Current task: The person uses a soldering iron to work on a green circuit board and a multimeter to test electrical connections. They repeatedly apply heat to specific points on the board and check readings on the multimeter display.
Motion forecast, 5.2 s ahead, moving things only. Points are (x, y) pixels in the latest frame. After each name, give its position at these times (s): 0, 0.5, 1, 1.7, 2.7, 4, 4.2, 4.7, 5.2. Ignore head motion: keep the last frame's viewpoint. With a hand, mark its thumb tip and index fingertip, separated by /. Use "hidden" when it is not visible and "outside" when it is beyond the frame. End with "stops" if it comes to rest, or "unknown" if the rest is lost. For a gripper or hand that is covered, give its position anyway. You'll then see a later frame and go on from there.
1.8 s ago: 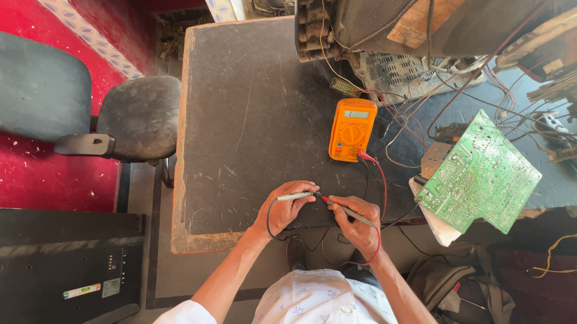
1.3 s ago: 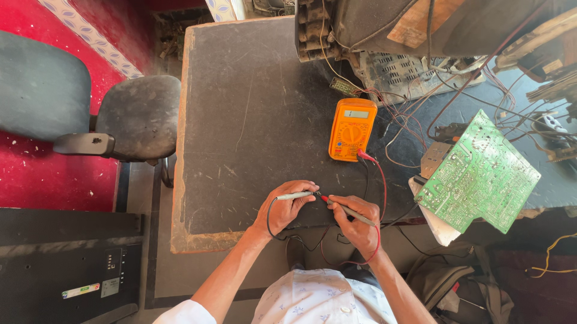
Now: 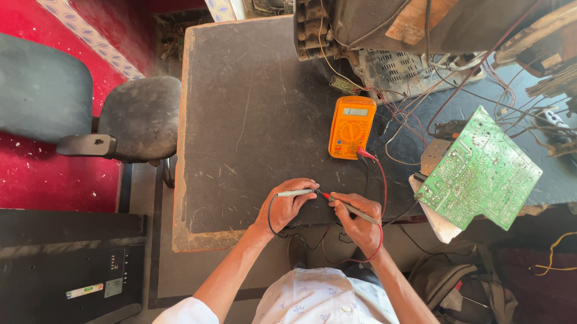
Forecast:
grey multimeter probe with black lead: (296, 193) (296, 192) (295, 192) (295, 193) (296, 192) (238, 172) stops
red-tipped multimeter probe: (351, 208) (350, 208) (350, 208) (350, 208) (348, 207) (267, 195) stops
left hand: (315, 196)/(314, 185) (315, 195)/(315, 186) (314, 195)/(314, 186) (314, 196)/(315, 186) (314, 196)/(314, 185) (320, 177)/(321, 174) (337, 176)/(336, 168) (362, 174)/(368, 164) (373, 164)/(379, 154)
right hand: (338, 202)/(332, 195) (337, 202)/(332, 194) (337, 202)/(332, 194) (338, 202)/(333, 194) (335, 202)/(331, 194) (369, 258)/(364, 241) (450, 252)/(449, 238) outside outside

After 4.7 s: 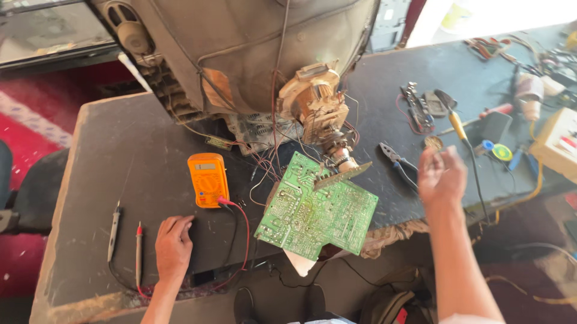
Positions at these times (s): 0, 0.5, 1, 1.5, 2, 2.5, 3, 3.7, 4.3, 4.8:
yellow-handled soldering iron: (454, 121) (460, 110) (468, 160) (467, 159) (470, 161) (442, 216) (419, 254) (408, 270) (351, 286) (309, 273)
left hand: (188, 222)/(191, 212) (188, 212)/(192, 202) (190, 210)/(190, 207) (188, 210)/(188, 207) (183, 210)/(182, 209) (163, 214)/(167, 215) (171, 216)/(176, 216) (220, 237)/(219, 236) (239, 235)/(240, 225) (244, 230)/(245, 222)
right hand: (454, 140)/(444, 142) (494, 101)/(493, 104) (487, 159)/(487, 162) (480, 160)/(481, 162) (488, 170)/(487, 169) (463, 234)/(460, 234) (441, 292)/(422, 284) (418, 277)/(398, 276) (345, 300)/(349, 289) (284, 280)/(292, 272)

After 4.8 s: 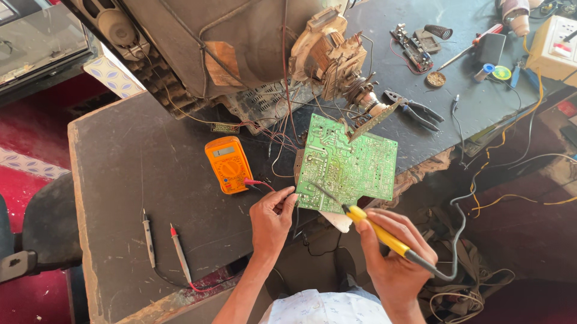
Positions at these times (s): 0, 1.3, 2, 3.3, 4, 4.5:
yellow-handled soldering iron: (365, 221) (354, 211) (354, 208) (346, 205) stops
right hand: (364, 221)/(371, 211) (353, 213)/(358, 204) (355, 209)/(359, 200) (339, 203)/(344, 194) (342, 201)/(346, 194) (343, 199)/(348, 192)

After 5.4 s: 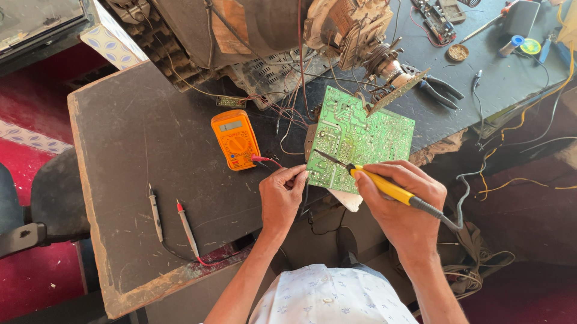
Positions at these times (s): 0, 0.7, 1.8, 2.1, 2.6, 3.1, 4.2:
yellow-handled soldering iron: (368, 176) (373, 175) (368, 177) (365, 174) (490, 173) (478, 168) (460, 171)
left hand: (307, 172)/(305, 164) (306, 171)/(305, 163) (308, 161)/(304, 155) (393, 168)/(388, 160) (493, 133)/(513, 129) (489, 136)/(511, 131) (403, 167)/(398, 157)
right hand: (361, 173)/(367, 166) (367, 172)/(371, 165) (365, 171)/(370, 170) (378, 176)/(376, 165) (509, 155)/(490, 143) (514, 156)/(497, 150) (483, 139)/(463, 139)

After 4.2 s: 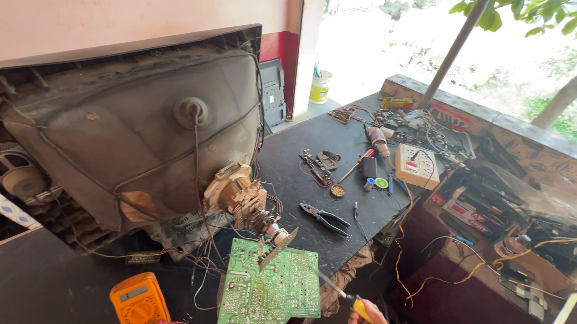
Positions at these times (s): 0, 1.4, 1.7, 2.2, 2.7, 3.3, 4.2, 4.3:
yellow-handled soldering iron: (356, 305) outside outside outside outside outside outside (322, 322)
left hand: (315, 306)/(309, 294) outside stops
right hand: (363, 271)/(350, 273) outside outside outside outside outside outside/(306, 321) (332, 318)/(327, 309)

